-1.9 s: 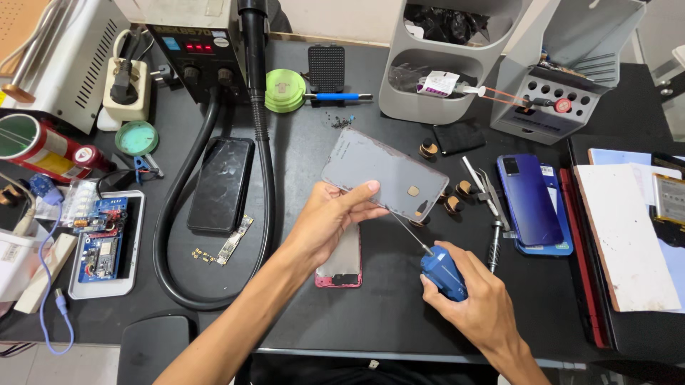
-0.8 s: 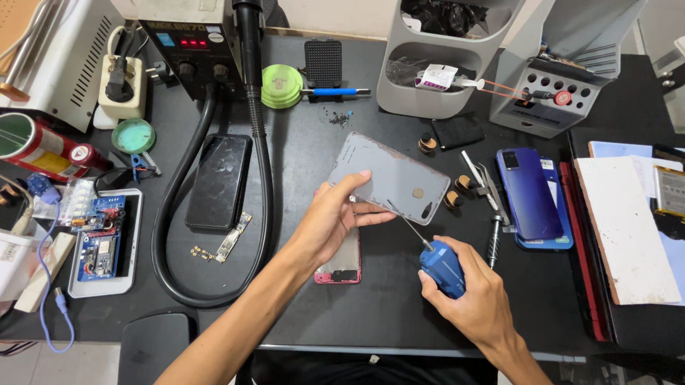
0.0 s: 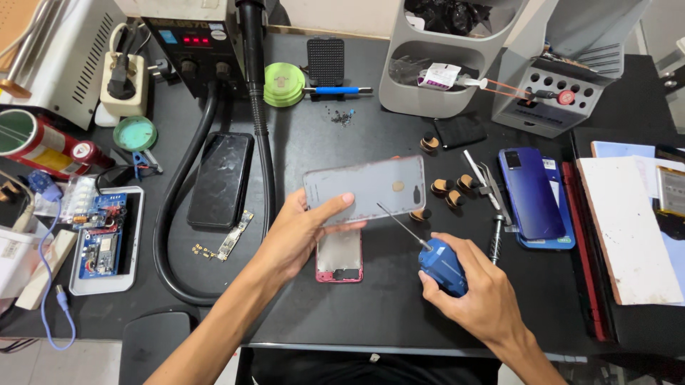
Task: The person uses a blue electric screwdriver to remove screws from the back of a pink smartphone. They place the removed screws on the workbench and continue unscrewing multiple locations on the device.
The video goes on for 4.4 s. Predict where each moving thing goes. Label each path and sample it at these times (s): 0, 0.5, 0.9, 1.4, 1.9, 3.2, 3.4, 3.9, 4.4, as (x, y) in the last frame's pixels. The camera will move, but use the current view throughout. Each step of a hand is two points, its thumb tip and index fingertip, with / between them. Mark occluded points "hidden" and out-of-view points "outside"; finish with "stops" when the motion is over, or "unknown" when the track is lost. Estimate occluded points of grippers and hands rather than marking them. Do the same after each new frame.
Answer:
blue electric screwdriver: (443, 267) (433, 273) (429, 275) (424, 279) (418, 283) (439, 273) (441, 272) (453, 272) (446, 295)
red phone back cover with grey inside: (365, 190) (359, 197) (363, 202) (364, 201) (372, 203) (360, 205) (361, 211) (372, 237) (368, 284)
left hand: (349, 196)/(358, 186) (342, 207)/(347, 196) (345, 209)/(350, 200) (343, 203)/(354, 199) (344, 202)/(363, 208) (348, 216)/(352, 200) (347, 216)/(350, 207) (357, 235)/(362, 223) (376, 255)/(385, 263)
right hand: (424, 275)/(438, 237) (415, 283)/(428, 244) (412, 288)/(421, 245) (408, 292)/(417, 248) (403, 296)/(410, 252) (417, 280)/(429, 243) (420, 279)/(433, 242) (440, 276)/(434, 248) (446, 315)/(418, 277)

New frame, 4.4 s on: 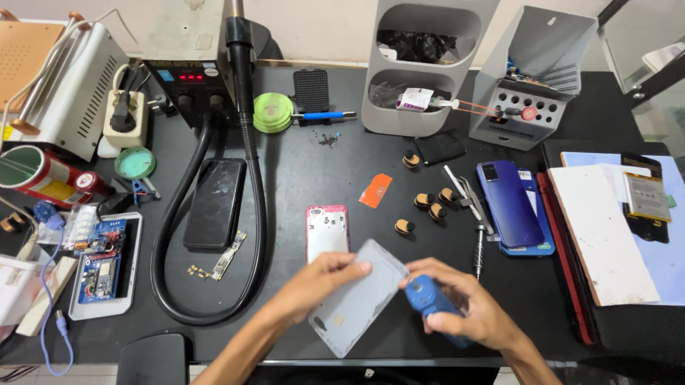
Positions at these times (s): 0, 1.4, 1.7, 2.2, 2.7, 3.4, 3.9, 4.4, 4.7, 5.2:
blue electric screwdriver: (432, 304) (440, 288) (433, 290) (427, 295) (426, 296) (421, 301) (426, 299) (432, 295) (430, 295) (424, 295)
red phone back cover with grey inside: (359, 298) (341, 199) (321, 210) (318, 209) (311, 210) (317, 210) (316, 218) (314, 225) (328, 229) (337, 229)
left hand: (365, 269)/(375, 277) (346, 209)/(336, 176) (333, 222)/(319, 188) (331, 223)/(301, 187) (325, 222)/(297, 189) (331, 225)/(297, 190) (316, 222)/(298, 184) (284, 207)/(332, 216) (328, 213)/(349, 208) (340, 214)/(345, 207)
right hand: (432, 323)/(405, 289) (423, 299)/(428, 257) (418, 304)/(420, 260) (414, 310)/(413, 266) (413, 309)/(413, 266) (407, 314)/(407, 271) (409, 312)/(412, 270) (414, 306)/(418, 264) (413, 307)/(416, 265) (408, 309)/(412, 265)

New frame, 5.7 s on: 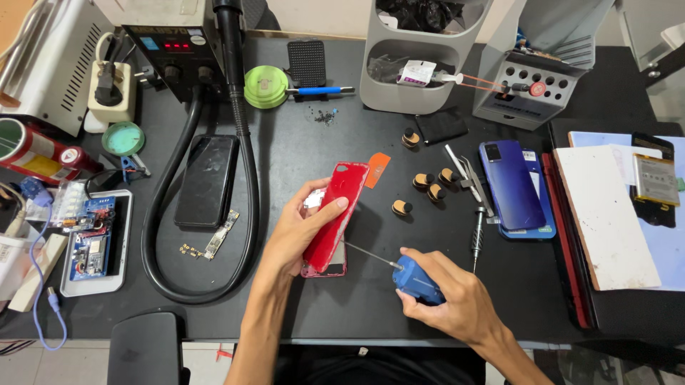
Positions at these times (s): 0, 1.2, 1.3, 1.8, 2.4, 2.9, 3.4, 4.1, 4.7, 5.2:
blue electric screwdriver: (417, 281) (427, 270) (428, 269) (423, 271) (418, 278) (417, 276) (415, 277) (425, 270) stops
red phone back cover with grey inside: (336, 216) (333, 217) (333, 217) (327, 205) (327, 207) (315, 196) (308, 195) (198, 185) (213, 192) (210, 197)
left hand: (343, 202)/(337, 181) (340, 208)/(330, 182) (340, 209)/(331, 187) (332, 211)/(314, 168) (335, 219)/(313, 163) (324, 219)/(274, 173) (317, 217)/(266, 173) (190, 200)/(193, 178) (237, 209)/(212, 185) (351, 236)/(306, 193)
right hand: (404, 296)/(404, 251) (408, 281)/(426, 225) (408, 281)/(425, 226) (405, 282)/(413, 240) (404, 292)/(404, 248) (400, 288)/(407, 244) (399, 291)/(404, 248) (404, 280)/(410, 241) stops

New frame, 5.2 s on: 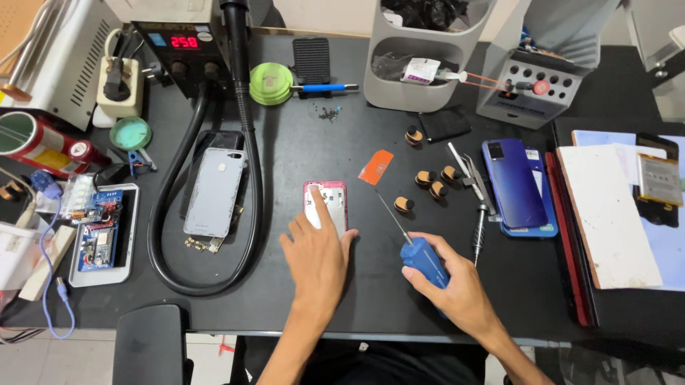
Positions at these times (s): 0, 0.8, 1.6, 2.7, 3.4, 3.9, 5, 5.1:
blue electric screwdriver: (425, 264) (423, 257) (416, 248) (409, 264) (407, 263) (405, 264) stops
pink smartphone body: (327, 214) (336, 177) (319, 219) (320, 233) stops
left hand: (353, 232)/(309, 189) (325, 166)/(313, 162) (327, 214)/(322, 223) (342, 255)/(349, 201) stops
right hand: (405, 272)/(411, 238) (404, 265)/(417, 230) (397, 249)/(395, 223) (391, 272)/(398, 242) (388, 271)/(395, 244) (385, 271)/(393, 243) stops

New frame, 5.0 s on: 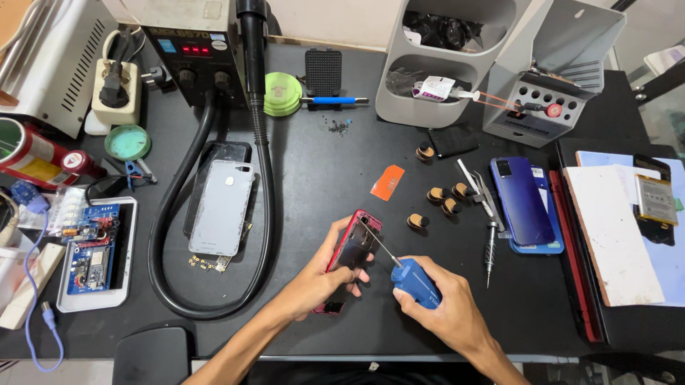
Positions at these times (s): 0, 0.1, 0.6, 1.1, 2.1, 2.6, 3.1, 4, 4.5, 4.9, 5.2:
blue electric screwdriver: (416, 283) (417, 284) (415, 287) (416, 289) (413, 294) (413, 294) (409, 298) (418, 286) stops
left hand: (353, 274)/(358, 217) (352, 273)/(359, 218) (356, 270)/(358, 217) (364, 254)/(356, 218) (361, 250)/(352, 215) (361, 251)/(352, 216) (362, 250)/(351, 216) (370, 267)/(364, 225) stops
right hand: (397, 293)/(402, 263) (397, 293)/(402, 263) (396, 298)/(401, 267) (396, 301)/(400, 270) (393, 306)/(397, 273) (393, 307)/(398, 276) (390, 311)/(396, 280) (398, 299)/(406, 264) stops

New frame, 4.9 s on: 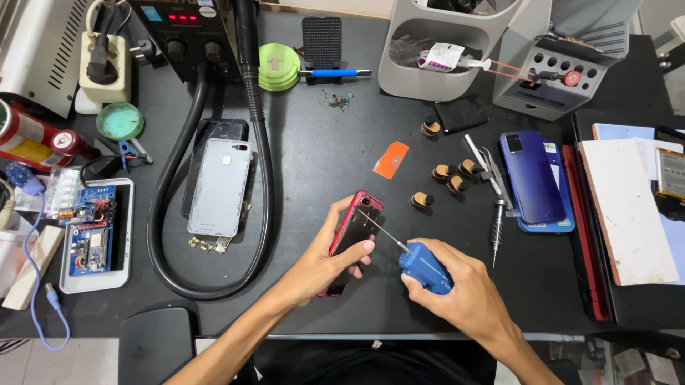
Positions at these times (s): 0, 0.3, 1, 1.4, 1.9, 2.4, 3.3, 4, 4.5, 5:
blue electric screwdriver: (426, 268) (426, 269) (421, 272) (417, 277) (418, 269) (429, 259) (432, 273) (447, 266) (452, 268) (455, 274)
pink smartphone body: (350, 243) (349, 242) (347, 243) (347, 242) (348, 249) (362, 250) (365, 263) stops
left hand: (372, 245)/(362, 196) (372, 244)/(361, 196) (371, 244)/(360, 196) (363, 253)/(355, 198) (357, 245)/(357, 209) (361, 246)/(346, 206) (365, 249)/(362, 236) (365, 257)/(353, 247) (367, 265)/(353, 257) (367, 275)/(354, 266)
right hand: (406, 281)/(413, 246) (405, 281)/(413, 246) (402, 284)/(408, 248) (398, 290)/(402, 249) (400, 281)/(405, 246) (408, 267)/(412, 242) (417, 297)/(407, 262) (437, 292)/(418, 262) (447, 296)/(424, 266) (456, 301)/(427, 271)

